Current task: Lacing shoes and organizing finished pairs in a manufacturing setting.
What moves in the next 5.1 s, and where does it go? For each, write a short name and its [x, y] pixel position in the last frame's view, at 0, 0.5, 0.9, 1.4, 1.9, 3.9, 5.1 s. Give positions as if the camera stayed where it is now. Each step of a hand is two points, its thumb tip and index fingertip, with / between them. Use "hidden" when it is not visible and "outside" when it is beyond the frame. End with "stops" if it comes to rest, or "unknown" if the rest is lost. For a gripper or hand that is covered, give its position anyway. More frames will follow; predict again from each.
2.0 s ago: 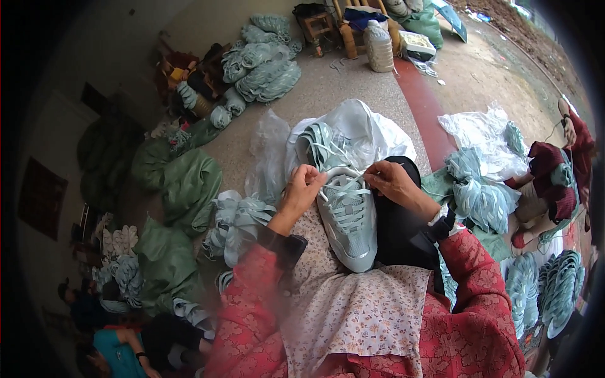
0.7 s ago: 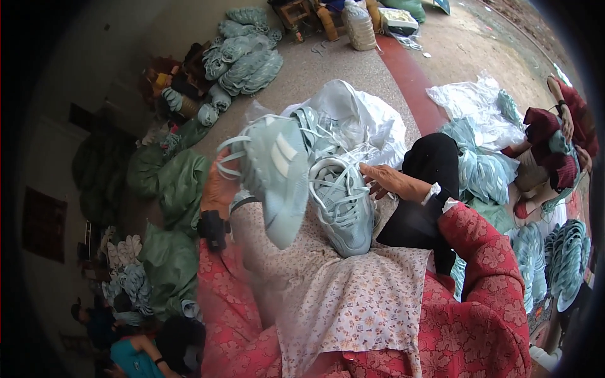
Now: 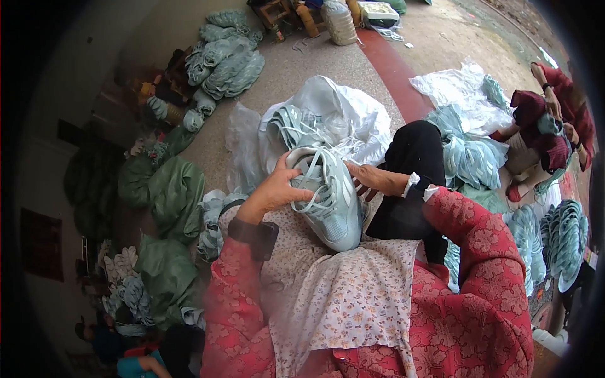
stack of laced pale blue shoe uppers: [335, 208] [342, 208] [332, 208] [321, 203] [289, 228] [327, 173] [317, 182]
laced pale blue shoe upper: [326, 198] [267, 184] [323, 198] hidden hidden hidden hidden
left hand: [312, 198]/[309, 170] [224, 178]/[233, 171] [304, 195]/[303, 175] [290, 208]/[293, 195] [263, 252]/[254, 231] [267, 230]/[241, 219] [269, 235]/[242, 223]
right hand: [346, 161]/[344, 179] [350, 164]/[351, 181] [344, 169]/[346, 189] [345, 174]/[343, 200] [326, 249]/[306, 229] [315, 185]/[318, 175] [315, 180]/[317, 159]

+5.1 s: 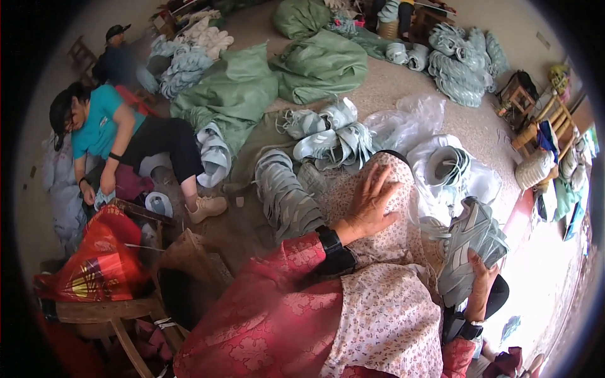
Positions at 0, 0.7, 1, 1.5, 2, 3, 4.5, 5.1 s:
stack of laced pale blue shoe uppers: [470, 250] [511, 244] [532, 213] [439, 134] [346, 189] [324, 194] [325, 159] [333, 158]
left hand: [397, 215]/[401, 184] [408, 241]/[425, 199] [456, 276]/[494, 196] [400, 130]/[397, 113] [327, 191]/[321, 190] [312, 206]/[306, 213] [321, 179]/[316, 177] [378, 178]/[377, 172]
right hand: [477, 252]/[483, 242] [526, 254]/[520, 235] [527, 217]/[526, 203] [469, 198]/[464, 180] [439, 240]/[441, 241] [440, 243]/[440, 237] [440, 243]/[438, 236] [464, 227]/[462, 224]

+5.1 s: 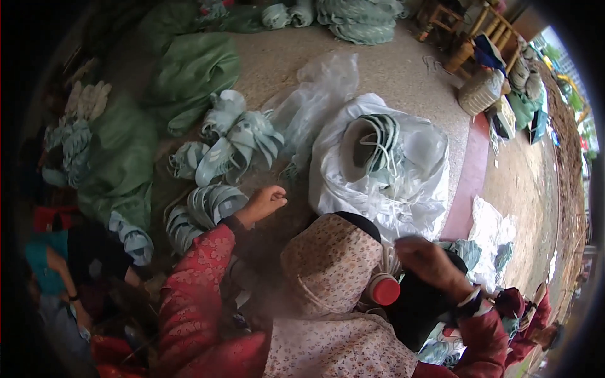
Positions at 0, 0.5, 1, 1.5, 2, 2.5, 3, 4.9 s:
stack of unlaced pale blue shoe uppers: [371, 146] [361, 146] [404, 144] [515, 237] [494, 304] [475, 271] [416, 145] [190, 133]
white tie string: [380, 148] [370, 135] [414, 142] [449, 188] [489, 262] [483, 248] [477, 235] hidden
left hand: [280, 203]/[278, 193] [252, 258]/[253, 253] [247, 258]/[248, 254] [376, 247]/[385, 221] [478, 360]/[502, 263] [449, 304]/[456, 260] [393, 191]/[367, 129] [160, 185]/[150, 161]
right hand: [399, 255]/[397, 250] [367, 146]/[378, 148] [429, 170]/[426, 168] [508, 262]/[507, 251] [502, 309]/[504, 294] [474, 306]/[505, 295] [515, 309]/[514, 305] [493, 254]/[496, 232]

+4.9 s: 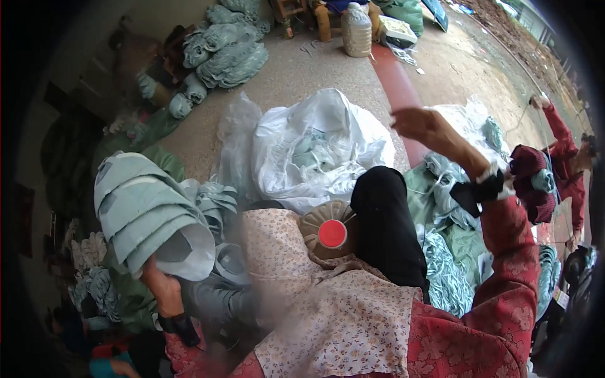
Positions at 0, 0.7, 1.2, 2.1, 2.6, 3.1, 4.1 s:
stack of unlaced pale blue shoe uppers: [153, 215] [193, 217] [190, 219] [215, 209] [230, 199] [326, 217] [375, 257]
left hand: [150, 249]/[141, 242] [186, 251]/[175, 236] [177, 247]/[172, 236] [219, 203]/[217, 190] [266, 188]/[263, 171] [294, 226]/[299, 212] [360, 308]/[348, 262]
right hand: [400, 132]/[391, 114] [416, 323]/[416, 312] [416, 338]/[416, 328] [429, 328]/[426, 321] [448, 323]/[443, 317] [453, 304]/[445, 298] [412, 200]/[387, 196]

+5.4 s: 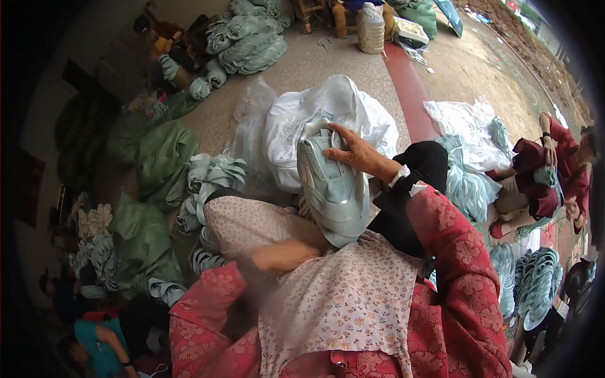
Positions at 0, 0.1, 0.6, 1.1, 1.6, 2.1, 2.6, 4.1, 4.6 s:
left hand: [311, 257]/[312, 249] [308, 266]/[310, 263] [238, 212]/[234, 203] [220, 184]/[213, 173] [329, 151]/[323, 134] [317, 158]/[316, 140] [319, 153]/[315, 135] [317, 165]/[318, 164] [323, 206]/[317, 185]
right hand: [326, 154]/[331, 125] [325, 155]/[328, 128] [320, 175]/[313, 144] [323, 180]/[328, 148] [328, 186]/[332, 155] [327, 157]/[336, 137] [332, 150]/[327, 140] [354, 157]/[342, 142] [345, 194]/[349, 187]

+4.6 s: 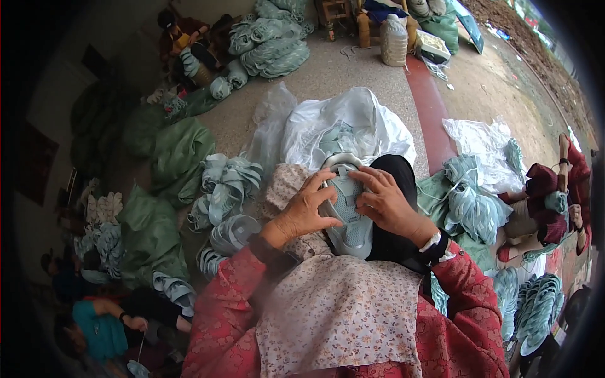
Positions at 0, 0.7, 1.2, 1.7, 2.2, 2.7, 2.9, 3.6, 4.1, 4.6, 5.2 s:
left hand: [337, 222]/[333, 201] [319, 179]/[327, 180] [344, 186]/[336, 176] [332, 175]/[328, 176] [296, 135]/[294, 144] [327, 168]/[328, 162] [342, 163]/[343, 161] [337, 131]/[342, 126] [340, 185]/[334, 175] [336, 185]/[331, 177] [336, 179]/[335, 175]
right hand: [360, 212]/[364, 206] [435, 188]/[427, 193] [431, 265]/[433, 261] [416, 287]/[416, 291] [424, 273]/[423, 276] [428, 224]/[432, 219] [379, 227]/[376, 207] [351, 255]/[341, 245] [353, 255]/[342, 248] [364, 178]/[373, 165] [366, 177]/[367, 172]

